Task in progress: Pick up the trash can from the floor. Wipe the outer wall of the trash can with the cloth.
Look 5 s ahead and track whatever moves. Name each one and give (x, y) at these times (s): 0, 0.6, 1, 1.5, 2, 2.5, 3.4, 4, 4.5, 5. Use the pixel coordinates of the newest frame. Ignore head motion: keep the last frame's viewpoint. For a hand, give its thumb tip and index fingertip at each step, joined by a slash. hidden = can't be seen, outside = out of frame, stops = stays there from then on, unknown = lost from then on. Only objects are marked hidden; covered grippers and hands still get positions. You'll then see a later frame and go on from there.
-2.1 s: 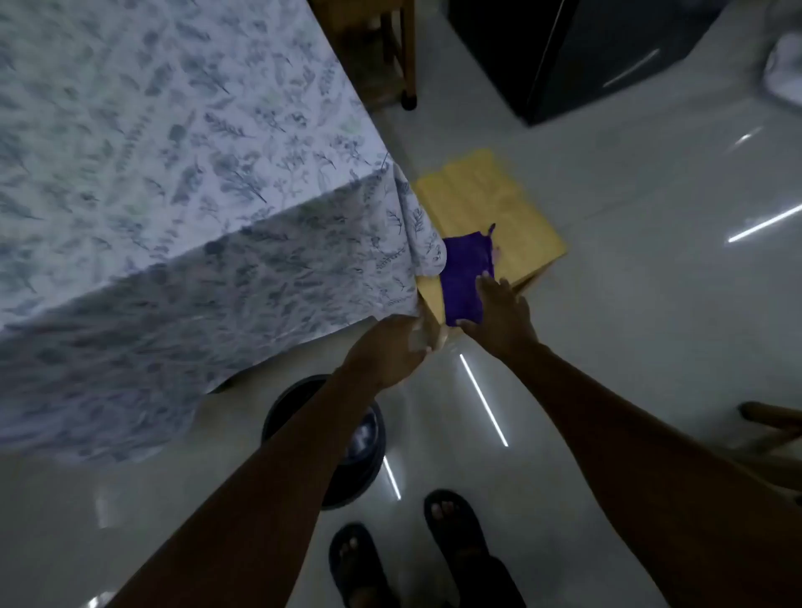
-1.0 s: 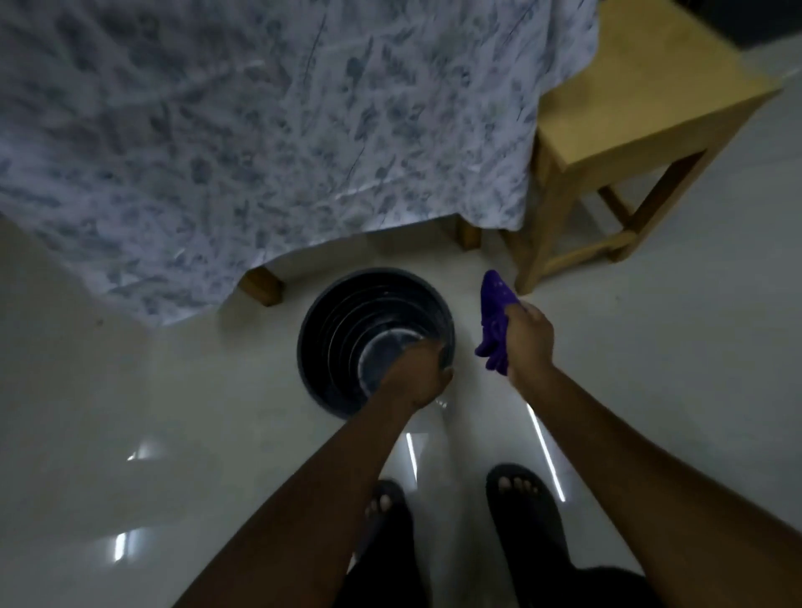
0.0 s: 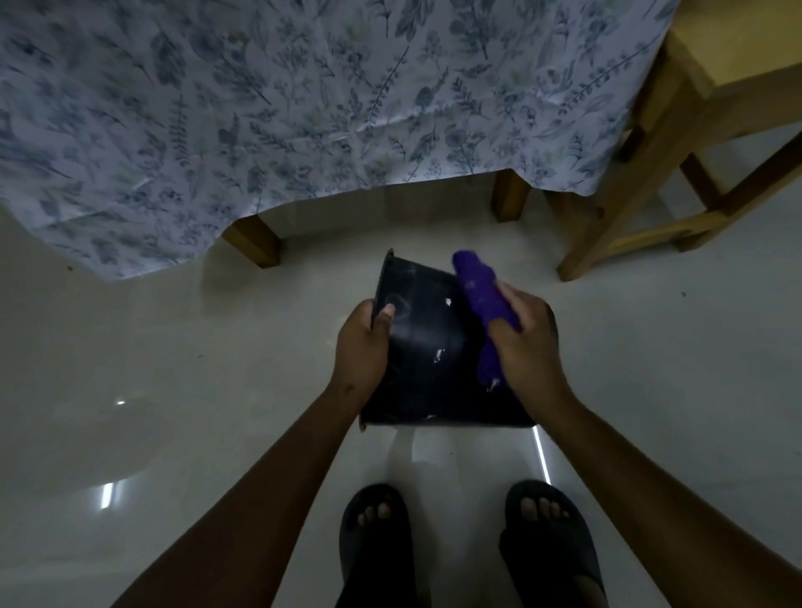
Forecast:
purple cloth: (486, 313) (477, 344) (455, 334) (468, 327) (467, 329) (472, 320) (459, 358) (465, 331) (460, 358) (462, 363)
black plastic trash can: (451, 347) (446, 360) (448, 358) (449, 348) (444, 340) (445, 337) (438, 340) (438, 341) (435, 367) (436, 354)
left hand: (387, 304)/(395, 314) (395, 331)/(388, 336) (393, 328)/(385, 335) (396, 311)/(388, 322) (413, 265)/(400, 277) (409, 271)/(402, 285) (396, 258)/(392, 275) (406, 252)/(398, 268) (389, 304)/(385, 322) (396, 278)/(389, 294)
right hand: (480, 326)/(482, 293) (460, 304)/(466, 285) (441, 303)/(439, 279) (451, 286)/(450, 268) (450, 305)/(453, 276) (458, 285)/(460, 264) (428, 360)/(427, 320) (451, 300)/(451, 275) (436, 347)/(433, 312) (434, 358)/(435, 320)

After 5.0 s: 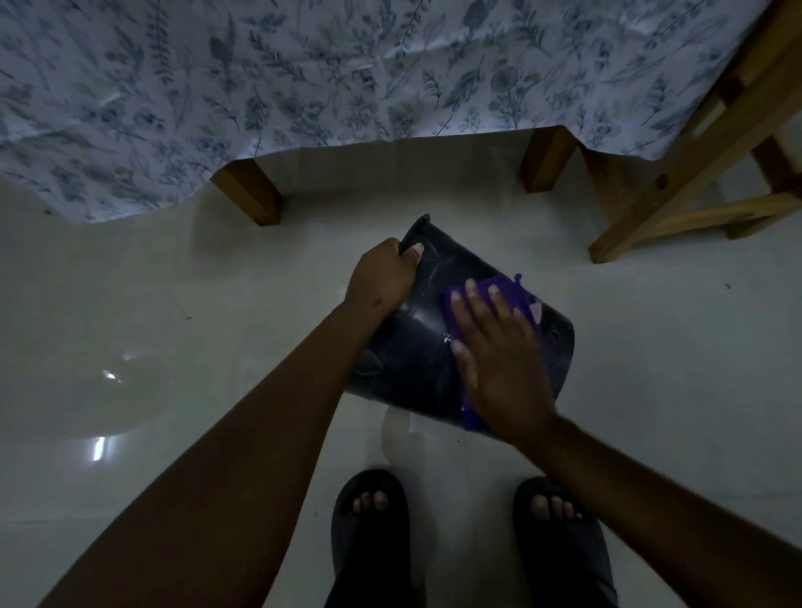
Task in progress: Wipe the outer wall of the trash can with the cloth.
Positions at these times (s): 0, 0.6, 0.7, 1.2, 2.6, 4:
purple cloth: (490, 346) (494, 334) (507, 309) (503, 320) (520, 319) (500, 346)
black plastic trash can: (454, 333) (460, 326) (466, 317) (460, 335) (470, 317) (473, 347)
left hand: (416, 242)/(406, 261) (432, 227)/(417, 242) (429, 242)/(417, 251) (420, 252)/(411, 271) (426, 257)/(418, 273) (434, 254)/(426, 279)
right hand: (457, 339)/(460, 294) (467, 302)/(470, 264) (493, 262)/(493, 237) (496, 269)/(498, 245) (499, 292)/(503, 258) (473, 321)/(475, 280)

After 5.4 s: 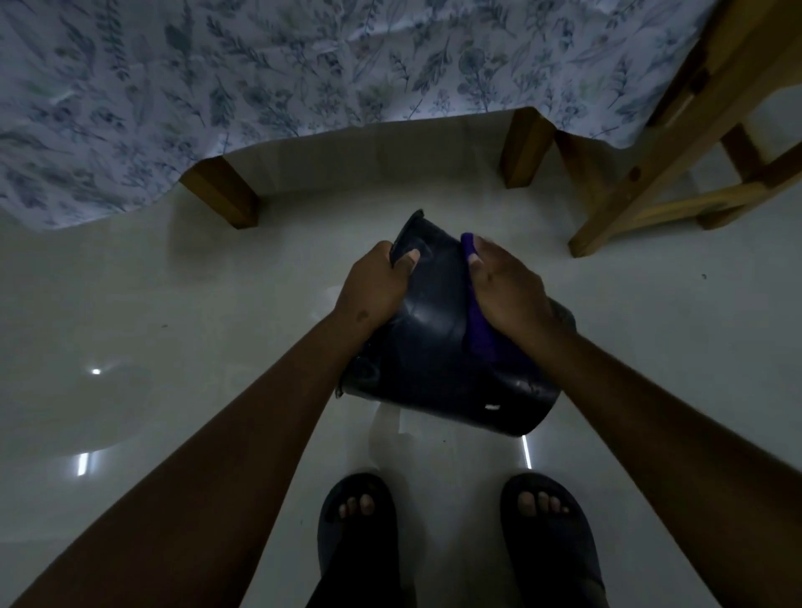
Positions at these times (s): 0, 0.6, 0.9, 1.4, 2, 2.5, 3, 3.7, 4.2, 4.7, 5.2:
purple cloth: (484, 307) (506, 315) (501, 301) (494, 297) (492, 305) (488, 349) (505, 329) (493, 312) (487, 304) (500, 320) (479, 330)
black plastic trash can: (451, 331) (458, 321) (463, 313) (464, 314) (454, 336) (457, 334) (462, 328) (466, 317) (464, 317) (464, 305) (471, 298)
left hand: (414, 248)/(403, 263) (411, 245)/(404, 263) (419, 233)/(410, 251) (420, 229)/(410, 248) (424, 240)/(412, 258) (417, 252)/(410, 269) (436, 233)/(420, 253) (418, 238)/(411, 259) (420, 237)/(415, 256) (425, 227)/(417, 244) (404, 241)/(409, 262)
right hand: (473, 264)/(479, 242) (476, 302)/(484, 261) (491, 250)/(494, 225) (481, 250)/(489, 223) (482, 257)/(480, 234) (447, 341)/(453, 293) (467, 310)/(477, 268) (470, 297)/(461, 261) (468, 285)/(459, 250) (462, 324)/(453, 284) (448, 341)/(434, 298)

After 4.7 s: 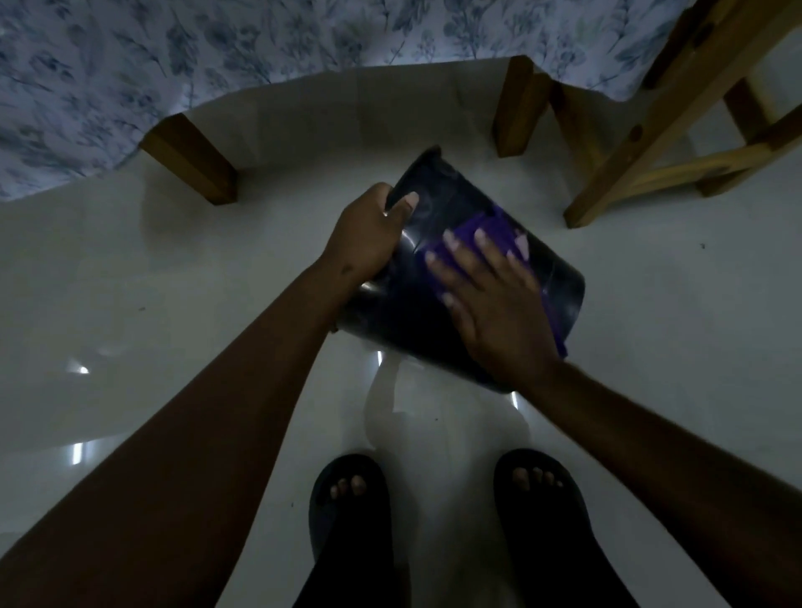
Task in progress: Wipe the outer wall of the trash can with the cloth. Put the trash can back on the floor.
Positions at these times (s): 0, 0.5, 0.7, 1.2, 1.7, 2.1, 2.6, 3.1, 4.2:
purple cloth: (491, 291) (470, 302) (487, 259) (481, 289) (472, 292) (468, 302) (463, 253) (503, 268) outside
black plastic trash can: (452, 273) (460, 266) (460, 277) (430, 310) (433, 307) (430, 311) (375, 239) (356, 225) (458, 183)
left hand: (410, 192)/(403, 211) (387, 207)/(394, 231) (381, 225)/(389, 249) (396, 225)/(393, 240) (384, 218)/(379, 233) (375, 229)/(371, 249) (416, 241)/(388, 227) (444, 287)/(437, 281) outside
right hand: (452, 296)/(441, 254) (436, 314)/(421, 269) (472, 204)/(464, 188) (467, 247)/(459, 218) (440, 265)/(448, 229) (437, 292)/(450, 243) (478, 211)/(469, 183) (518, 228)/(503, 203) outside

